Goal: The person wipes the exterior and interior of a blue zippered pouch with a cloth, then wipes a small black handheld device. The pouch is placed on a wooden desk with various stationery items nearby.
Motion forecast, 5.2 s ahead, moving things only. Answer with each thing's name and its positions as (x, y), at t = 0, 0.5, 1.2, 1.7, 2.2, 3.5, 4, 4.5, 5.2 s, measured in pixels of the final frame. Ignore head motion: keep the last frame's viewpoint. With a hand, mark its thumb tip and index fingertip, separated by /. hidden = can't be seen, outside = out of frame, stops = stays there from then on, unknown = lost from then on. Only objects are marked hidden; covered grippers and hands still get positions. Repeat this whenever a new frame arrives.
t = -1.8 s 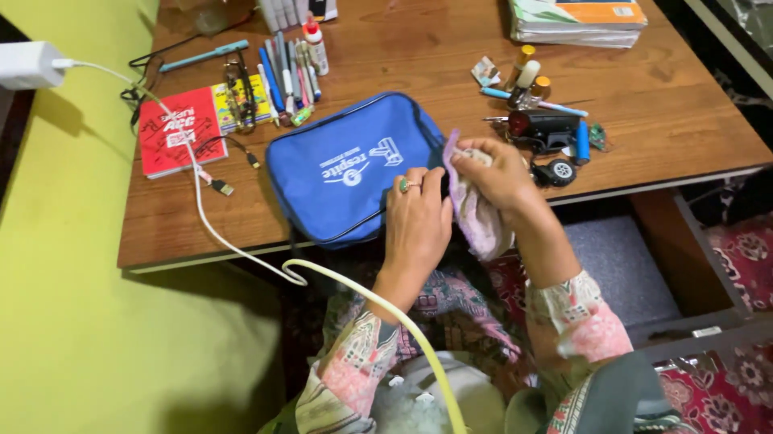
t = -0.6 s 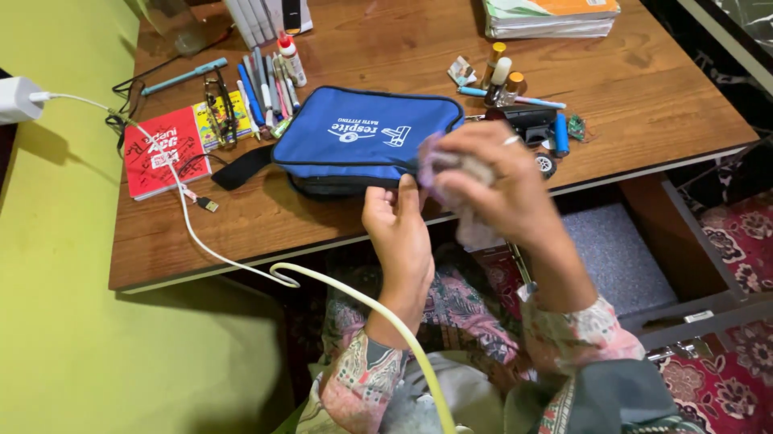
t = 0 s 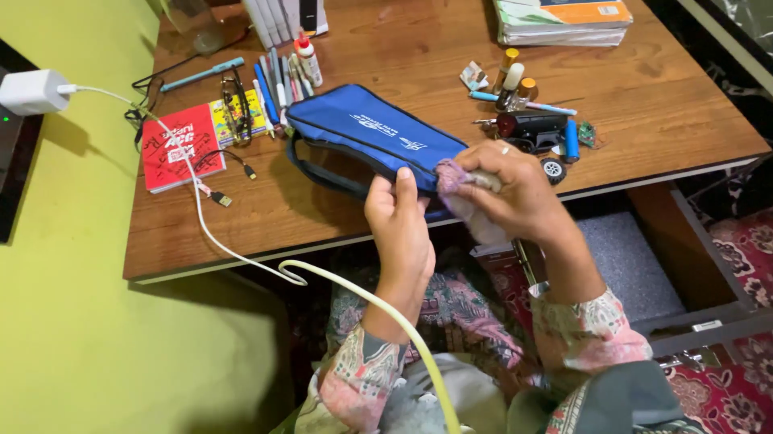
blue zippered pouch: (374, 145) (386, 142) (411, 151) (408, 150) (402, 143) (404, 150) (402, 149) (401, 162) (414, 163)
pale purple cloth: (469, 197) (446, 197) (503, 186) (474, 196) (391, 175) (330, 155) (325, 135) (345, 156) (328, 145)
left hand: (403, 168)/(414, 162) (406, 172)/(420, 171) (390, 176)/(404, 172) (380, 186)/(388, 174) (378, 186)/(377, 167) (404, 222)/(368, 170) (400, 217)/(362, 170) (349, 172)/(340, 141) (375, 193)/(340, 158)
right hand: (456, 187)/(458, 171) (439, 191)/(451, 168) (492, 187)/(501, 175) (469, 185)/(471, 181) (393, 192)/(390, 158) (357, 165)/(341, 154) (342, 154)/(332, 138) (363, 174)/(350, 161) (343, 166)/(335, 152)

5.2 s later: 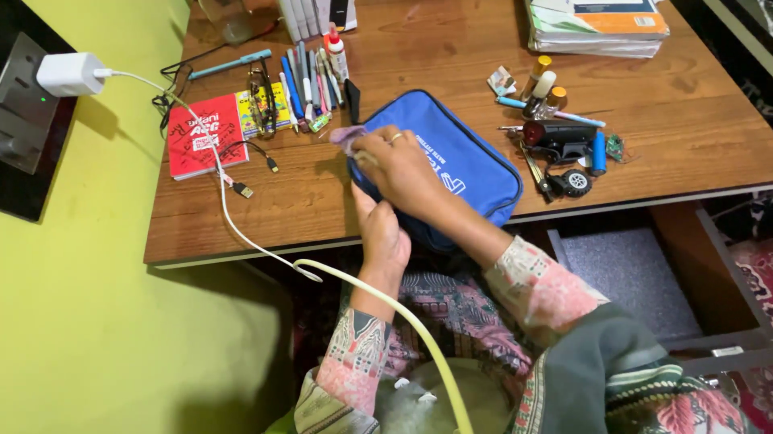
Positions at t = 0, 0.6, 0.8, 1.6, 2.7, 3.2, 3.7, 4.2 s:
blue zippered pouch: (437, 166) (427, 169) (424, 172) (450, 168) (441, 168) (443, 174) (437, 168) (455, 155)
pale purple cloth: (354, 142) (386, 182) (408, 210) (576, 122) (394, 170) (383, 122) (402, 192) (450, 220)
left hand: (397, 193)/(364, 156) (396, 203)/(364, 163) (386, 188)/(368, 161) (461, 221)/(489, 197) (425, 221)/(393, 188) (425, 221)/(394, 188) (426, 215)/(396, 189) (434, 221)/(428, 193)
right hand: (366, 164)/(360, 149) (400, 200)/(394, 184) (418, 221)/(414, 203) (594, 100)/(597, 81) (403, 189)/(390, 172) (393, 144)/(377, 132) (399, 210)/(409, 193) (446, 228)/(448, 205)

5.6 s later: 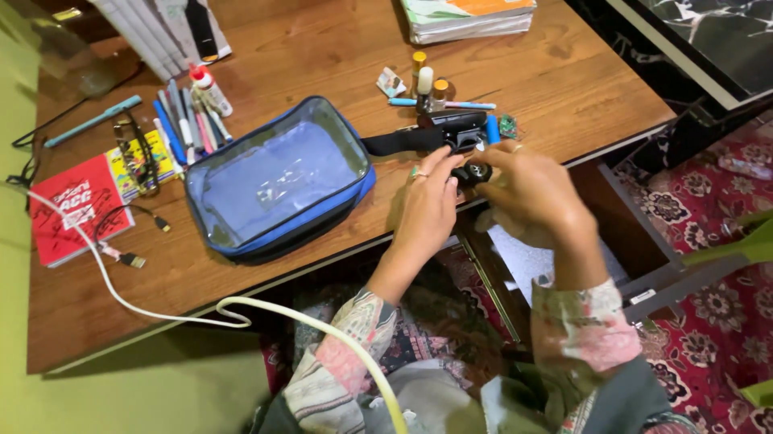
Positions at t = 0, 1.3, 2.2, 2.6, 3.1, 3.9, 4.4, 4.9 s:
blue zippered pouch: (280, 181) (280, 181) (280, 181) (280, 181) (280, 181) (262, 186) (270, 188) (273, 181)
pale purple cloth: (501, 219) (382, 211) (379, 202) (387, 166) (389, 155) (408, 175) stops
small black toy wheel: (476, 171) hidden hidden hidden (375, 214) (343, 243) (324, 197) (308, 159)
left hand: (453, 180)/(459, 156) (374, 192)/(392, 170) (356, 207)/(391, 193) (382, 221)/(384, 201) (353, 202)/(363, 191) (294, 238)/(289, 217) (307, 219)/(306, 207) (322, 226)/(301, 197)
right hand: (482, 186)/(475, 156) (393, 231)/(394, 211) (382, 217)/(381, 209) (377, 183)/(394, 175) (385, 192)/(389, 144) (336, 259)/(329, 220) (329, 219)/(326, 195) (309, 178)/(309, 137)

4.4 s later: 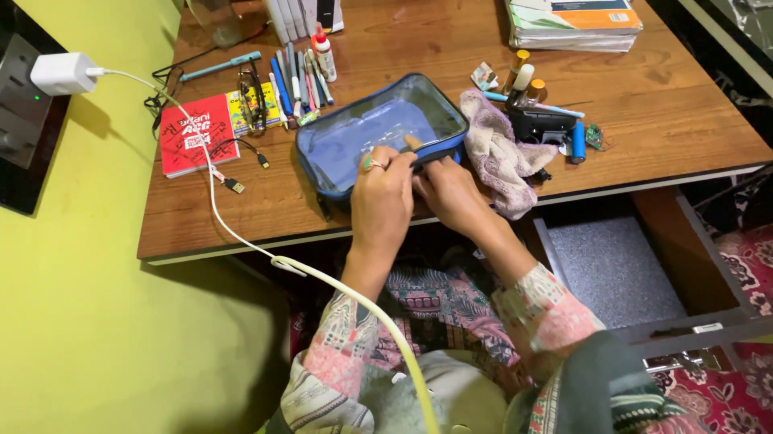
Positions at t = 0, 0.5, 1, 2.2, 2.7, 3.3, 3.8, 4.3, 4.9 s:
pale purple cloth: (501, 157) (501, 157) (501, 157) (501, 157) (501, 157) (483, 103) (598, 178) (547, 198) (558, 154)
small black toy wheel: (423, 153) (412, 120) (395, 107) (397, 99) stops
left hand: (409, 167)/(411, 155) (414, 179)/(403, 150) (414, 177)/(404, 153) (419, 184)/(406, 163) (403, 176)/(399, 158) (447, 183)/(455, 163) (477, 180)/(481, 169) (498, 186)/(504, 175) (496, 192)/(501, 181)
right hand: (415, 179)/(418, 156) (406, 138)/(414, 102) (400, 138)/(398, 98) (403, 139)/(394, 110) (414, 182)/(407, 164) (505, 124)/(496, 102) (619, 126)/(620, 143) (556, 158)/(567, 148) (554, 121)/(540, 97)

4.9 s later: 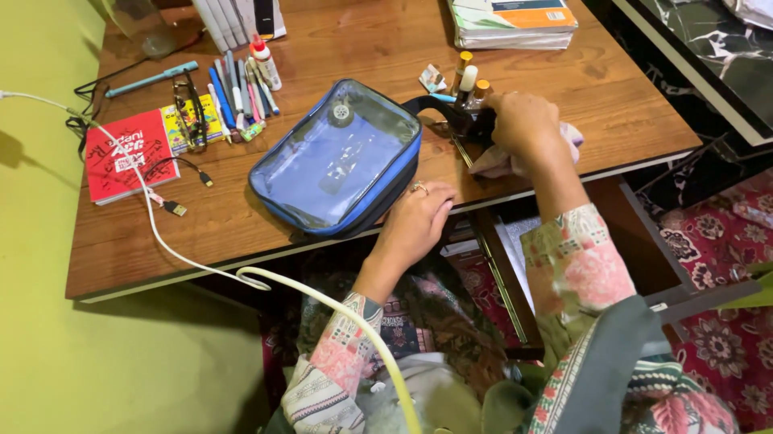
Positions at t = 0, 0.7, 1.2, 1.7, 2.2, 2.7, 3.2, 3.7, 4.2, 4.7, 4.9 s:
pale purple cloth: (507, 158) (521, 154) (480, 153) (359, 142) (349, 177) (354, 151) (406, 174) (394, 188) (385, 210) (381, 205) (384, 219)
black handheld device with red end: (479, 123) (482, 93) (399, 162) (378, 200) (349, 134) (368, 207) (373, 178) (362, 169) (353, 171) (348, 172) (339, 173)
left hand: (448, 202)/(452, 191) (454, 169)/(436, 141) (366, 146)/(391, 139) (358, 145)/(376, 131) (309, 122)/(359, 131) (343, 152)/(355, 146) (373, 171)/(359, 161) (361, 172)/(365, 156) (318, 170)/(342, 160) (317, 169)/(339, 159) (339, 162)/(318, 155)
right hand: (500, 127)/(485, 104) (498, 114)/(505, 81) (478, 94)/(473, 81) (373, 163)/(371, 135) (357, 199)/(358, 184) (368, 164)/(371, 153) (414, 155)/(406, 144) (399, 187)/(404, 173) (381, 221)/(392, 199) (375, 218)/(382, 191) (374, 238)/(379, 210)

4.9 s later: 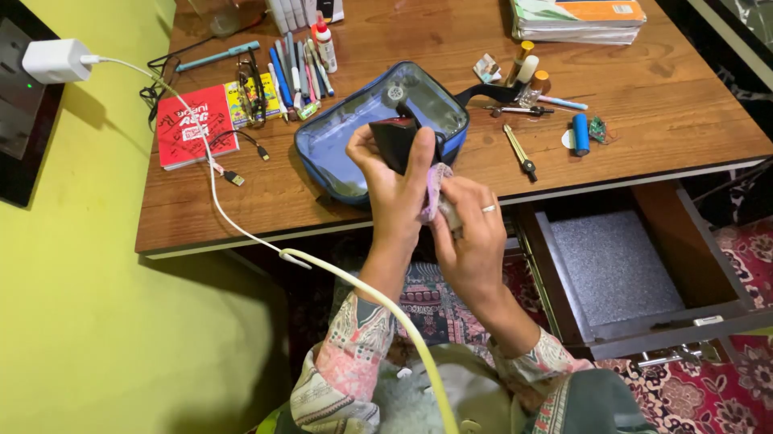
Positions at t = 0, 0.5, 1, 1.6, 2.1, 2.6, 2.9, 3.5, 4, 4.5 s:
pale purple cloth: (440, 197) (467, 163) (437, 171) (430, 165) (484, 165) (488, 171) (466, 181) (466, 221) (460, 198) (463, 216)
black handheld device with red end: (405, 145) (432, 145) (425, 144) (409, 139) (409, 158) (439, 165) (417, 163) (424, 175) (413, 171) (409, 175)
left hand: (408, 133)/(384, 126) (437, 152)/(430, 123) (421, 148)/(395, 112) (402, 143)/(384, 109) (370, 151)/(361, 120) (421, 152)/(406, 127) (396, 159)/(385, 145) (420, 178)/(378, 154) (379, 178)/(377, 164) (371, 177)/(378, 166)
right hand: (433, 211)/(442, 183) (466, 158)/(475, 137) (446, 195)/(439, 175) (437, 193)/(435, 163) (491, 163)/(492, 147) (509, 137)/(489, 144) (469, 175)/(473, 171) (477, 189)/(474, 183) (455, 204)/(460, 194) (472, 181)/(464, 170)

